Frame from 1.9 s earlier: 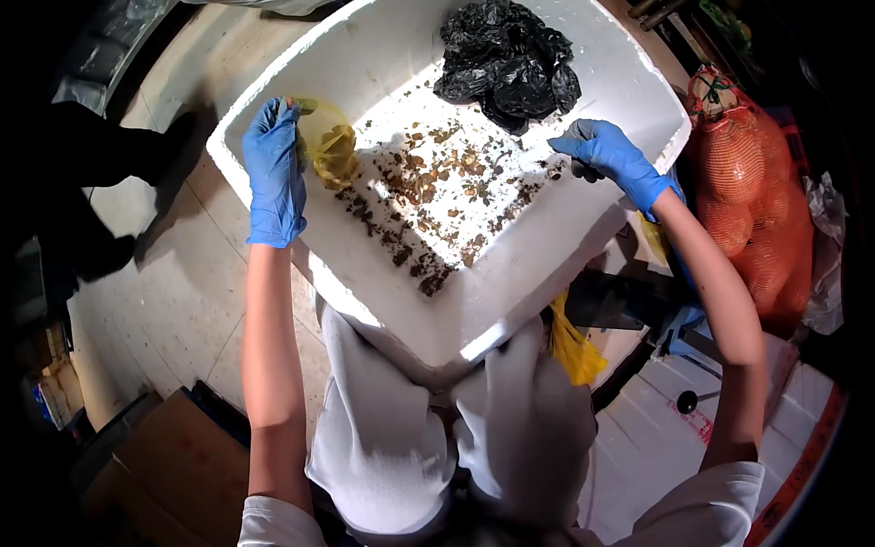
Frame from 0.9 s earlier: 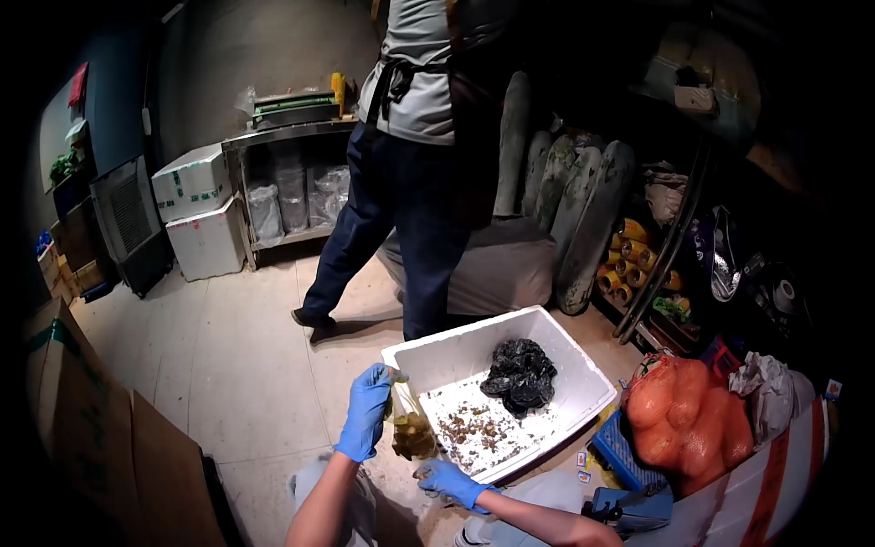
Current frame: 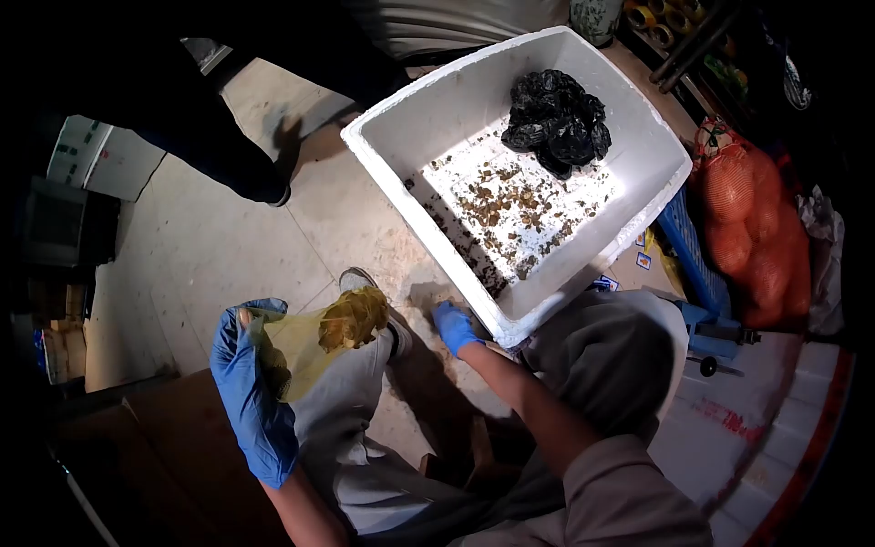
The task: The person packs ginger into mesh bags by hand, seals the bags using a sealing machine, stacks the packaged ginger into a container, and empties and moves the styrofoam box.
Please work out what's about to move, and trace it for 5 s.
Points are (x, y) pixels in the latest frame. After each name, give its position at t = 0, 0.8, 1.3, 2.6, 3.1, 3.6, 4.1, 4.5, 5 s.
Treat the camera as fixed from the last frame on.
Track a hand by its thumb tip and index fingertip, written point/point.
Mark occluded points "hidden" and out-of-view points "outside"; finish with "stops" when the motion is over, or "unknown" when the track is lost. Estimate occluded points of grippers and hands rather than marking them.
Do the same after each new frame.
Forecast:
yellow mesh bag of ginger: (342, 325) (373, 373) (423, 402) (438, 382) outside (816, 386) (667, 365) (655, 347) (674, 334)
left hand: (245, 310)/(269, 313) (326, 298)/(344, 320) (309, 330)/(376, 283) (422, 381)/(430, 353) outside/(594, 534) unknown
right hand: (446, 314)/(445, 314) (371, 342)/(379, 318) (446, 312)/(440, 300) (441, 278)/(412, 282) (573, 431)/(600, 314) (764, 418)/(820, 343) (647, 368)/(663, 355) (652, 345)/(667, 347) (666, 329)/(670, 330)

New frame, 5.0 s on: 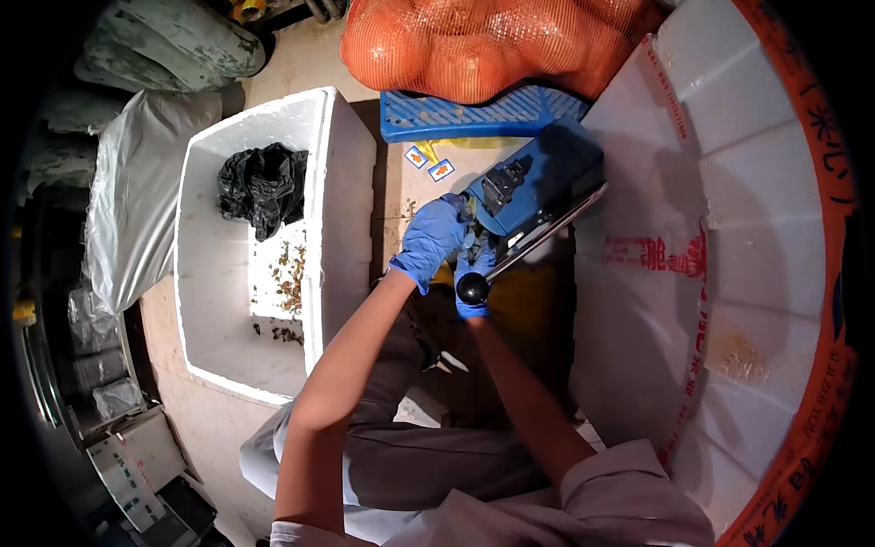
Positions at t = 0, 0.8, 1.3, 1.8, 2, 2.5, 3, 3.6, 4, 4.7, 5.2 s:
yellow mesh bag of ginger: (473, 241) (454, 248) (454, 252) (457, 243) (478, 251) (460, 345) (263, 425) hidden hidden hidden hidden
blue bag sealing machine with lever: (533, 189) (525, 195) (541, 188) (519, 196) (529, 190) (511, 195) stops
left hand: (469, 217)/(462, 206) (459, 218)/(458, 208) (460, 218)/(459, 211) (465, 234)/(464, 218) (491, 241)/(491, 233) (456, 340)/(456, 338) (185, 362)/(198, 366) unknown
right hand: (465, 242)/(479, 230) (446, 295)/(448, 295) (420, 316)/(421, 307) (452, 292)/(447, 275) (498, 277)/(505, 245) (449, 350)/(459, 321) (245, 390)/(254, 378) unknown

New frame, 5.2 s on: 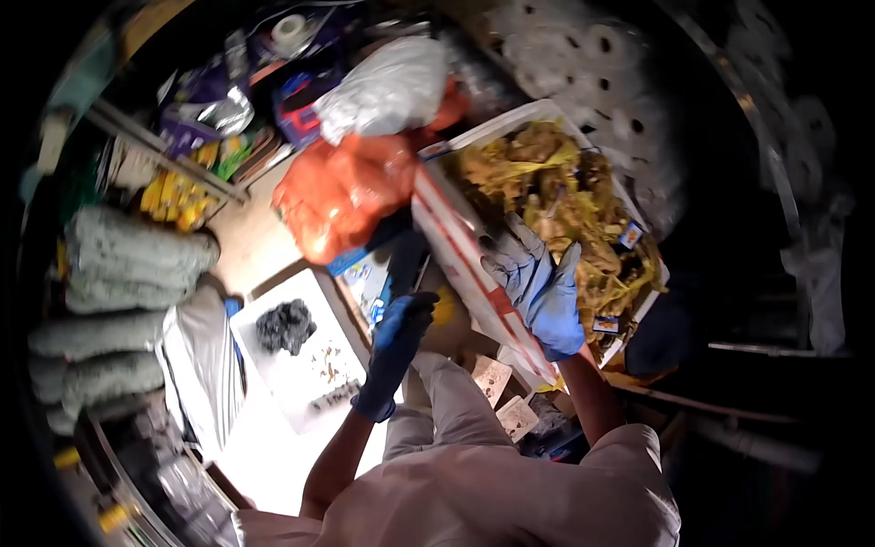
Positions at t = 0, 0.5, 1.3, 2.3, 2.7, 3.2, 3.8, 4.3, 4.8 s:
black plastic bag: (286, 327) (286, 327) (286, 327) (286, 327) (286, 327) (286, 327) (309, 354) (309, 377) (328, 387)
left hand: (426, 318)/(430, 301) (371, 394)/(370, 393) (380, 461)/(381, 457) (383, 440)/(385, 435) (367, 410)/(371, 406) (335, 389)/(340, 385) (314, 392)/(316, 388) (314, 438)/(309, 435) (317, 442)/(315, 440)
right hand: (580, 244)/(512, 223) (350, 384)/(338, 379) (393, 431)/(393, 430) (378, 426)/(376, 425) (356, 352)/(355, 353) (293, 337)/(292, 313) (337, 412)/(339, 406) (298, 340)/(293, 315) (315, 355)/(320, 350)

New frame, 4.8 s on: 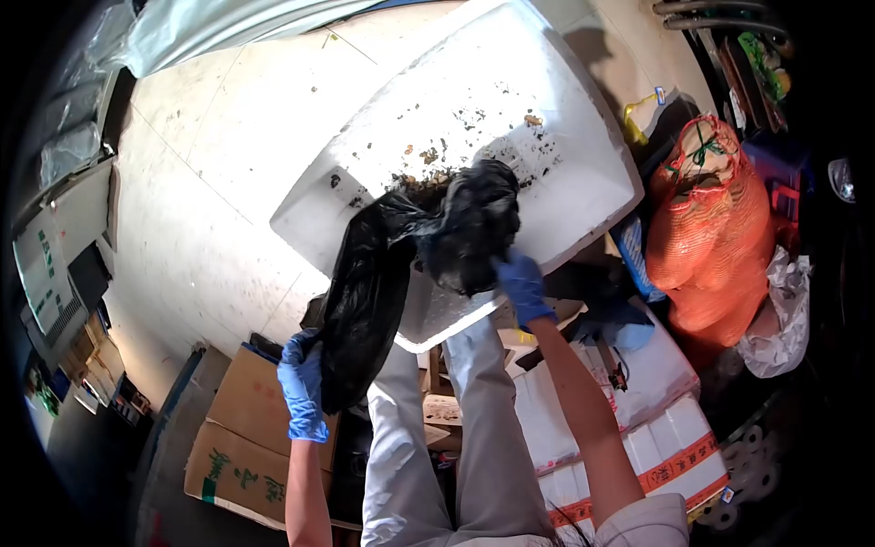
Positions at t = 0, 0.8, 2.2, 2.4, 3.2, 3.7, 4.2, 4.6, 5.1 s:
black plastic bag: (410, 253) (374, 206) (440, 277) (434, 309) (385, 304) (400, 193) (428, 255) (466, 297) (438, 251)
left hand: (309, 342)/(309, 332) (157, 360)/(159, 340) (375, 363)/(346, 311) (389, 372)/(394, 358) (252, 380)/(251, 356) (187, 286)/(196, 250) (445, 430)/(441, 407) (388, 277)/(372, 283) (282, 374)/(271, 347)
right hand: (494, 253)/(503, 253) (633, 171)/(626, 162) (492, 397)/(487, 380) (427, 474)/(416, 457) (522, 309)/(521, 299) (708, 145)/(691, 114) (487, 345)/(473, 330) (539, 382)/(523, 363) (627, 261)/(611, 249)

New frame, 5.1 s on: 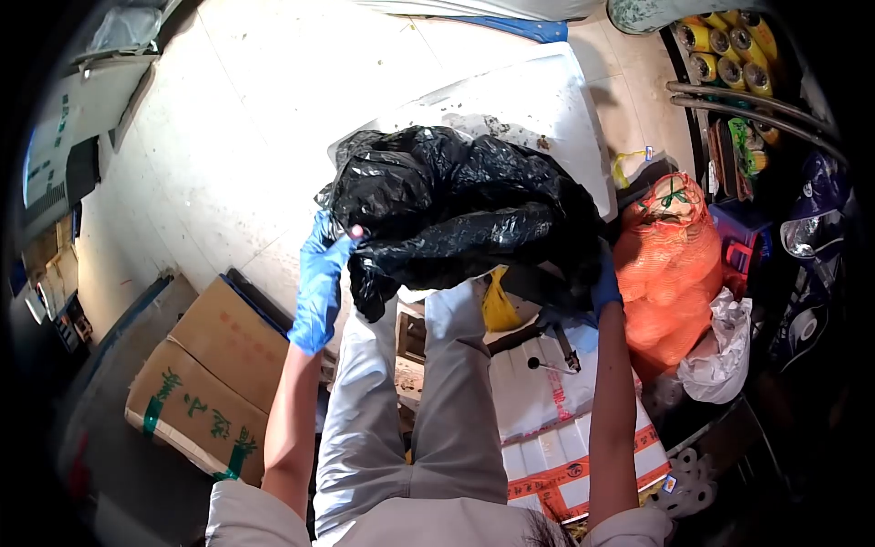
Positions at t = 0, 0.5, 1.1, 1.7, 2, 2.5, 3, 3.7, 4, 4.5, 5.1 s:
black plastic bag: (458, 212) (441, 219) (495, 200) (465, 249) (437, 253) (451, 263) (418, 245) (415, 229) (438, 243) (413, 254) (399, 254)
left hand: (365, 230)/(359, 210) (399, 227)/(395, 207) (423, 220)/(427, 166) (411, 305)/(417, 286) (388, 296)/(377, 283) (443, 339)/(417, 300) (358, 277)/(360, 260) (404, 265)/(412, 260) (363, 297)/(352, 292) (388, 264)/(397, 247) (382, 298)/(391, 277)
right hand: (600, 244)/(590, 235) (517, 225)/(524, 207) (666, 230)/(670, 218) (544, 263)/(544, 266) (505, 279)/(530, 262) (506, 314)/(494, 300) (488, 310)/(507, 290) (405, 271)/(412, 255) (468, 274)/(462, 268) (445, 302)/(435, 298) (415, 295)/(418, 229)

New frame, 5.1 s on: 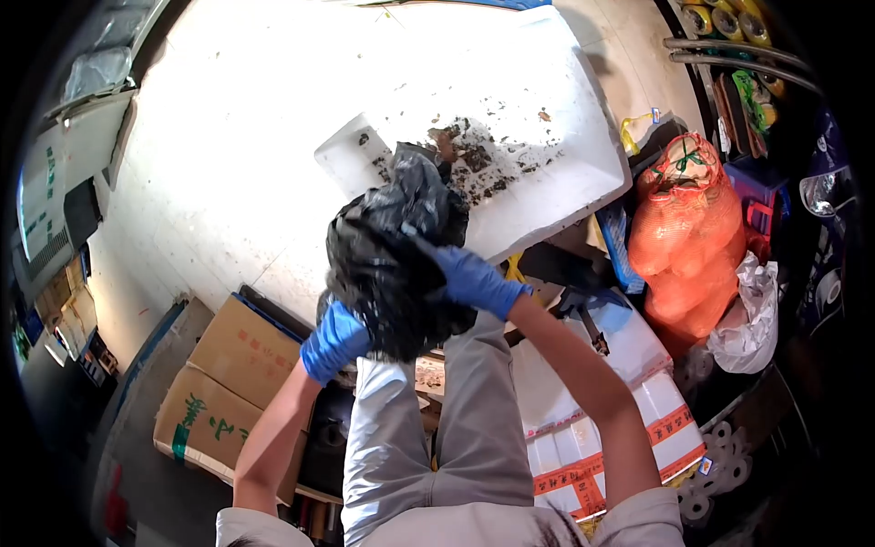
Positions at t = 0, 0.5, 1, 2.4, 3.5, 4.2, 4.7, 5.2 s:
black plastic bag: (396, 260) (415, 272) (475, 125) (480, 77) (466, 92) stops
white styrofoam box: (476, 139) (476, 139) (476, 139) (476, 139) (476, 139) (476, 139) (461, 162) (434, 183)
small piece of ginger: (544, 115) (544, 115) hidden (534, 115) (448, 229) hidden hidden (395, 237)
left hand: (385, 309)/(392, 285) (413, 309)/(423, 283) (431, 174)/(441, 132) (490, 114)/(502, 104) (428, 226)/(434, 220) (409, 254)/(414, 231) (408, 258)/(410, 241) (371, 202)/(411, 206)
right hand: (422, 299)/(417, 227) (445, 317)/(444, 286) (511, 139)/(508, 121) (540, 117)/(536, 122) (449, 238)/(445, 239) (446, 238)/(452, 241) (452, 237)/(462, 239) (461, 229)/(448, 220)

